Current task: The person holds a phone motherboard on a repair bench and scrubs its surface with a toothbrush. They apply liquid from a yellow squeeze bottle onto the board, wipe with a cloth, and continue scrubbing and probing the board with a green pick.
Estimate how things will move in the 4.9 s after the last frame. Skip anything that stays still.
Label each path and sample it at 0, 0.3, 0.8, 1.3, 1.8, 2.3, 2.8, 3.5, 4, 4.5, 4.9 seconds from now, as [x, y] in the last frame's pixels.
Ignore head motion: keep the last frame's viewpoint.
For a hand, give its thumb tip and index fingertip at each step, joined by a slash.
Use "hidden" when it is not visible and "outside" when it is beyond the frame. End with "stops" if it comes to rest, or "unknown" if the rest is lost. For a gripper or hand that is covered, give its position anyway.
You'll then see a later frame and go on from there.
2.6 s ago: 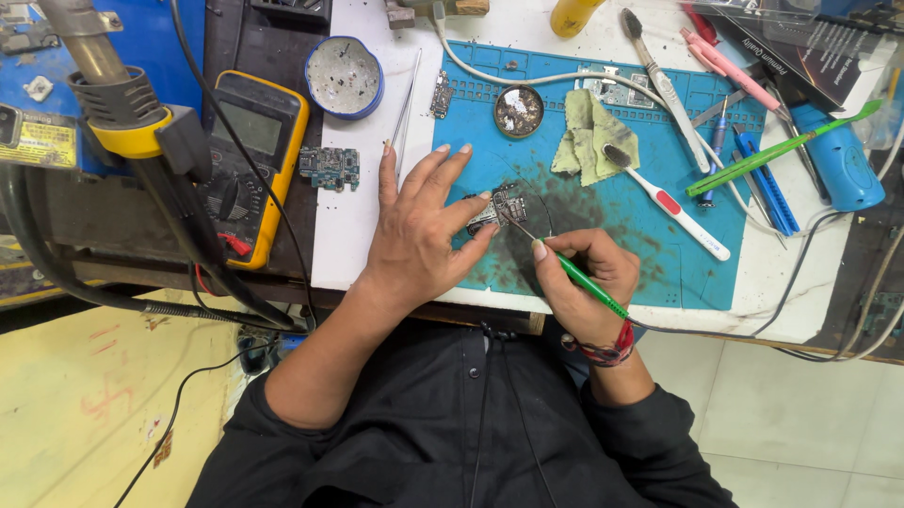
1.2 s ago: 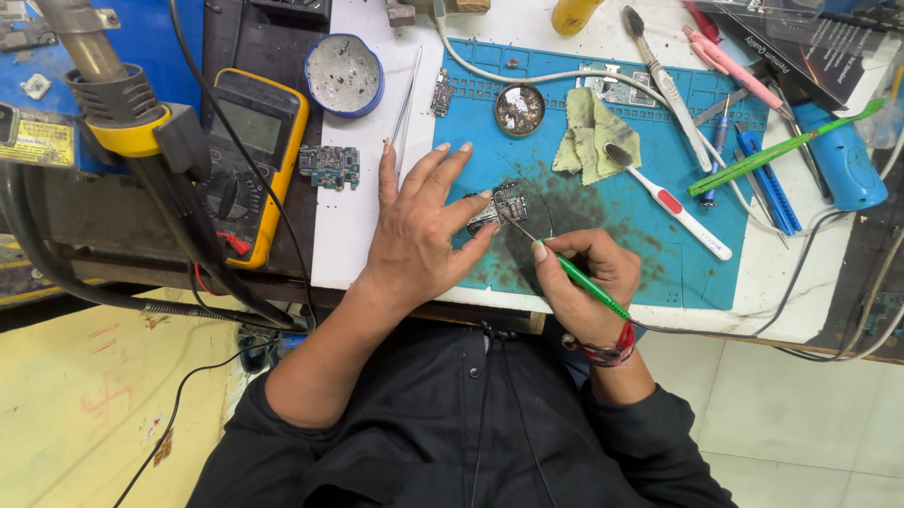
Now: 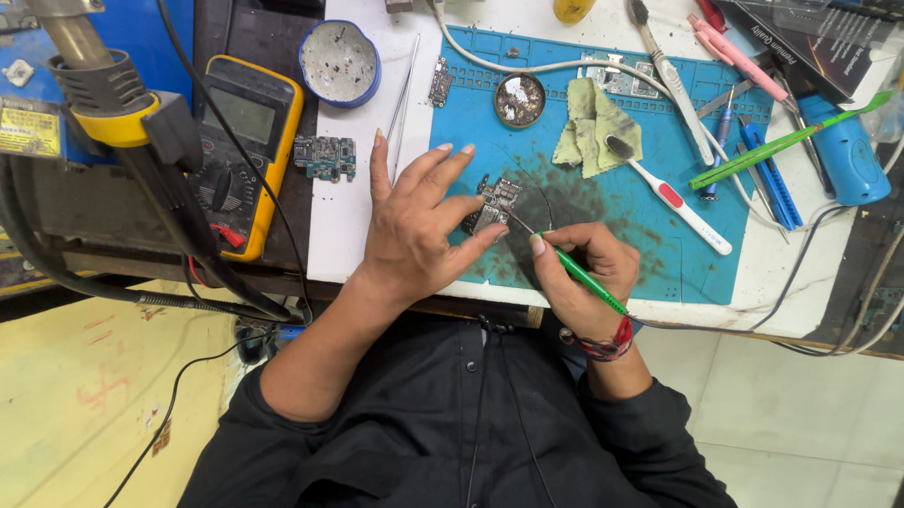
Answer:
left hand: [501, 233]/[477, 200] [496, 235]/[490, 183] stops

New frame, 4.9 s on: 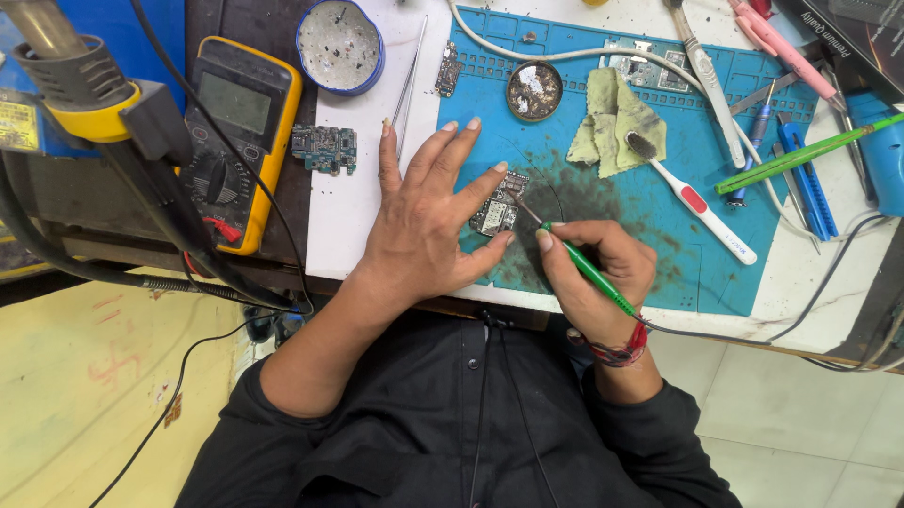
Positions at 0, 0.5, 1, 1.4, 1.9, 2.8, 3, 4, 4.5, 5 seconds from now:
left hand: [508, 242]/[501, 173] [491, 223]/[496, 172] [476, 222]/[502, 174] [478, 220]/[508, 174] [481, 217]/[491, 191] stops

